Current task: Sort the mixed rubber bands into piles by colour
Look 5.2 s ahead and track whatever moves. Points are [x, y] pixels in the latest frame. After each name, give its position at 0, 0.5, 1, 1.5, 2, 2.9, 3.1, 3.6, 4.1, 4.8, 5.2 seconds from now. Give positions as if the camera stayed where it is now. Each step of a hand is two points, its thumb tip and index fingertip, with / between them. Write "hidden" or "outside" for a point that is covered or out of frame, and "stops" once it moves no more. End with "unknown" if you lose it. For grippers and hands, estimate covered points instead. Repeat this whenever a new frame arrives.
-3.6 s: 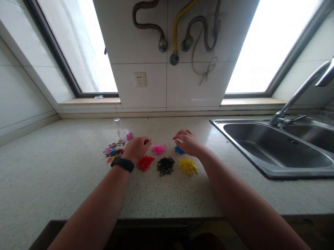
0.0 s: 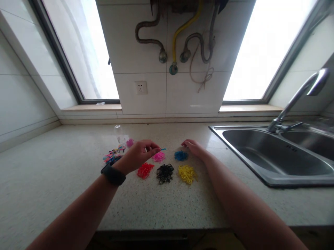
blue rubber band: [163, 149] [178, 146] [179, 147] [180, 153] hidden hidden hidden hidden hidden hidden hidden
left hand: [161, 150]/[160, 152] [174, 146]/[175, 148] [175, 147]/[176, 148] [179, 154]/[178, 155] [176, 149]/[175, 150] [173, 146]/[172, 148] [173, 145]/[172, 148] [174, 145]/[172, 147] [175, 147]/[173, 149] [174, 148]/[172, 148] [172, 147]/[171, 149]
right hand: [185, 142]/[182, 146] [185, 142]/[182, 146] [185, 142]/[182, 146] [184, 143]/[181, 146] [180, 143]/[179, 145] [175, 147]/[175, 150] [174, 148]/[175, 150] [175, 144]/[176, 147] [176, 143]/[175, 144] [178, 143]/[177, 145] [182, 148]/[182, 150]

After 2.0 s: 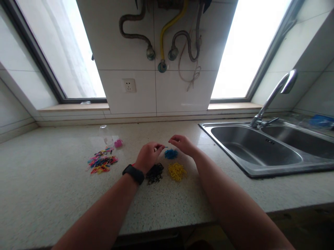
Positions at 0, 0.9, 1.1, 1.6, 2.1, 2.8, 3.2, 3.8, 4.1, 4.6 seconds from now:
right hand: [170, 141]/[169, 143] [164, 146]/[165, 148] [163, 146]/[165, 149] [164, 143]/[165, 145] [165, 141]/[164, 143] [167, 142]/[166, 144] [172, 147]/[172, 148] [174, 146]/[173, 149] [175, 141]/[176, 146] [177, 137]/[178, 144]

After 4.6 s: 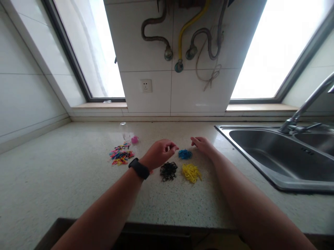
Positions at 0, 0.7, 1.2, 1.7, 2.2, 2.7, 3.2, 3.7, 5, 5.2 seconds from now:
black rubber band: hidden hidden [128, 147] [128, 148] [130, 141] [139, 139] [163, 150] [170, 157] stops
left hand: [176, 148]/[178, 151] [122, 139]/[123, 140] [125, 145]/[124, 146] [125, 147]/[123, 148] [130, 139]/[130, 142] [137, 140]/[138, 141] [159, 154]/[160, 152] [162, 162]/[166, 161] stops

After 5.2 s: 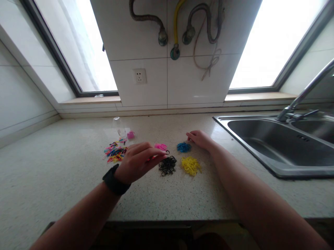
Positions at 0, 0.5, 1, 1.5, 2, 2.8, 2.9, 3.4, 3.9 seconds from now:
left hand: [163, 158]/[164, 154] [163, 156]/[163, 152] [166, 159]/[164, 157] [166, 157]/[163, 157] [158, 150]/[156, 154] [119, 128]/[123, 135] [119, 128]/[123, 134] [121, 128]/[126, 135] [122, 128]/[126, 135]
right hand: [187, 134]/[188, 141] [186, 134]/[188, 141] [186, 135]/[188, 141] [186, 135]/[188, 141] [187, 134]/[188, 141] [185, 135]/[186, 140] [182, 137]/[182, 141] [168, 153]/[164, 155] [168, 152]/[164, 156]

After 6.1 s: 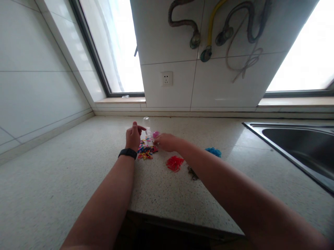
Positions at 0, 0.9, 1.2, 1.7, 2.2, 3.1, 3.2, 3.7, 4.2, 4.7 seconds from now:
black rubber band: [154, 144] [199, 140] [200, 143] [204, 141] [202, 148] [199, 169] [198, 168] [198, 167] hidden hidden
left hand: [135, 122]/[146, 130] [144, 124]/[152, 134] [146, 125]/[151, 135] [146, 126]/[152, 135] [146, 126]/[152, 135] [148, 127]/[153, 136] [148, 127]/[153, 136] [149, 127]/[153, 136] [146, 126]/[152, 135] [143, 124]/[148, 133]
right hand: [159, 146]/[154, 146] [202, 142]/[200, 140] [203, 144]/[201, 143] [208, 142]/[207, 141] [205, 150]/[205, 148] [202, 171]/[199, 170] [202, 170]/[199, 169] [201, 168]/[198, 167] [215, 136]/[212, 144] [224, 129]/[219, 140]

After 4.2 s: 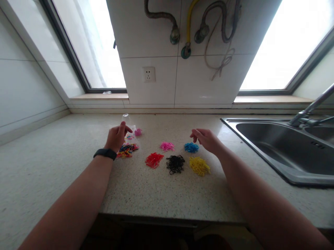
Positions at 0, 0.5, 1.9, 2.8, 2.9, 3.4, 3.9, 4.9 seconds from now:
pink rubber band: hidden hidden hidden hidden hidden hidden [128, 141] [165, 142]
left hand: [124, 122]/[131, 132] [120, 121]/[128, 130] [117, 120]/[126, 130] [130, 139]/[129, 139] [130, 138]/[129, 139] [130, 138]/[129, 138] [130, 138]/[129, 138] [163, 142]/[164, 139]
right hand: [192, 130]/[191, 139] [201, 124]/[197, 135] stops

